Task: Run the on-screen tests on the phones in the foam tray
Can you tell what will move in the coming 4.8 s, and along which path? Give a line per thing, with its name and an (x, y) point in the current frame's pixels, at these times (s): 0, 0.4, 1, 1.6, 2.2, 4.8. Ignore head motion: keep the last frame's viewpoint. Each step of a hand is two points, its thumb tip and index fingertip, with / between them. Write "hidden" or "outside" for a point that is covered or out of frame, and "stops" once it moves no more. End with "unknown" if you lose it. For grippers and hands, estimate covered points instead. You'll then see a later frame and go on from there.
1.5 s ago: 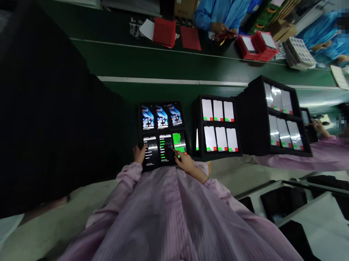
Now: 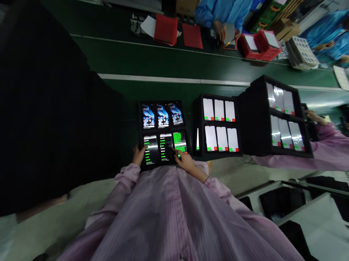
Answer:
left hand: (144, 145)/(139, 140) (142, 144)/(139, 140) (144, 156)/(141, 150) (146, 159)/(140, 152) (141, 158)/(138, 150) unknown
right hand: (173, 156)/(170, 150) (167, 149)/(165, 142) (180, 160)/(178, 159) (168, 163)/(166, 160) (173, 160)/(169, 157) (182, 143)/(184, 139)

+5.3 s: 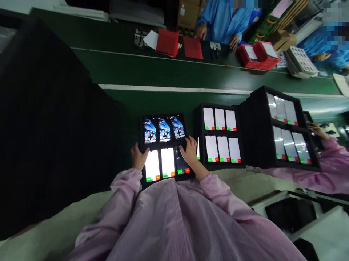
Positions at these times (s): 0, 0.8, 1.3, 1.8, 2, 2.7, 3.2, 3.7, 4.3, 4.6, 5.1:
left hand: (148, 148)/(138, 142) (150, 144)/(141, 132) (151, 140)/(141, 132) (145, 136)/(137, 132) (142, 134)/(137, 132) (142, 134)/(139, 132) stops
right hand: (179, 146)/(183, 138) (167, 145)/(166, 138) (181, 142)/(181, 143) (178, 138)/(178, 133) (169, 143)/(168, 137) (180, 140)/(179, 136) (182, 134)/(180, 135) (176, 130)/(175, 124) (156, 133)/(155, 126) (145, 133)/(144, 125) (163, 127)/(161, 125)

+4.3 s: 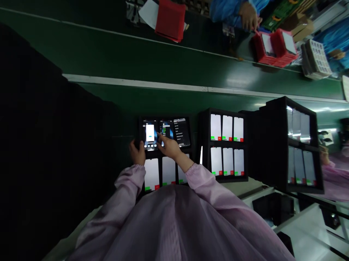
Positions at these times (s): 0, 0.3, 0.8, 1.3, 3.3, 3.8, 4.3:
left hand: (139, 141)/(135, 138) (139, 140)/(136, 138) (140, 140)/(137, 138) (138, 133)/(136, 133) (135, 131)/(136, 130) (141, 129)/(133, 130) (138, 132)/(132, 129)
right hand: (156, 142)/(155, 133) (143, 142)/(142, 131) (163, 134)/(161, 131) (169, 134)/(167, 134) (168, 139)/(166, 137) (174, 136)/(173, 134) (180, 136)/(179, 136)

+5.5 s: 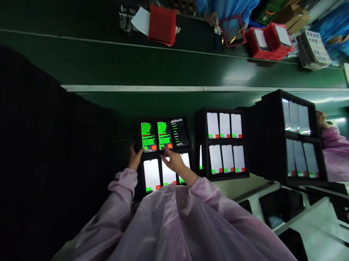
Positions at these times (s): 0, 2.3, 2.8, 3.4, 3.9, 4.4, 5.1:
black foam tray of six phones: (166, 154) (169, 159) (224, 155) (236, 151) (231, 152) stops
left hand: (142, 147)/(133, 140) (140, 169)/(141, 169) (176, 157)/(176, 154) (197, 161)/(195, 154) (159, 165)/(146, 155) (158, 162)/(146, 153) (156, 162)/(144, 153)
right hand: (160, 155)/(159, 148) (191, 158)/(190, 165) (255, 166)/(240, 172) (219, 171)/(216, 164) (176, 169)/(178, 156) (172, 165)/(182, 149) (174, 162)/(182, 152)

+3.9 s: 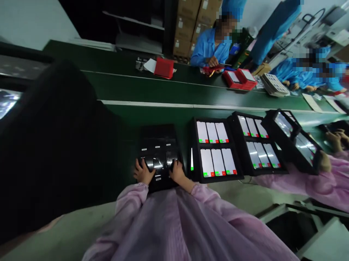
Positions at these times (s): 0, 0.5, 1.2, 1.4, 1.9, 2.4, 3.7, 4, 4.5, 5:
left hand: (153, 168)/(142, 159) (153, 165)/(143, 156) (151, 165)/(140, 156) (152, 165)/(142, 156) (152, 165)/(142, 156) (152, 166)/(142, 157) (145, 174)/(135, 165) (143, 160)/(135, 156) (140, 175)/(135, 168) (143, 180)/(135, 170)
right hand: (169, 171)/(172, 160) (166, 167)/(175, 152) (168, 163)/(175, 155) (167, 168)/(173, 154) (160, 175)/(165, 159) (161, 173)/(166, 158) (161, 175)/(159, 169) (170, 174)/(169, 169) (165, 172)/(163, 164) (163, 184)/(160, 181)

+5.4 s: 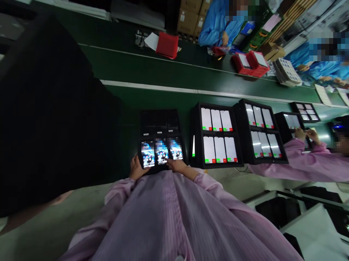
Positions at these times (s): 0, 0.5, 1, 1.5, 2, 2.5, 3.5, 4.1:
left hand: (149, 166)/(138, 153) (150, 163)/(136, 151) (148, 166)/(134, 152) (145, 162)/(134, 152) (144, 162)/(134, 153) (144, 162)/(134, 154) (142, 162)/(135, 154) (139, 154)/(134, 151)
right hand: (166, 164)/(162, 159) (179, 166)/(176, 162) (178, 165)/(176, 161) (178, 160)/(176, 155) (172, 157)/(170, 152) (177, 161)/(175, 157) (160, 155)/(157, 150) (170, 154)/(166, 149)

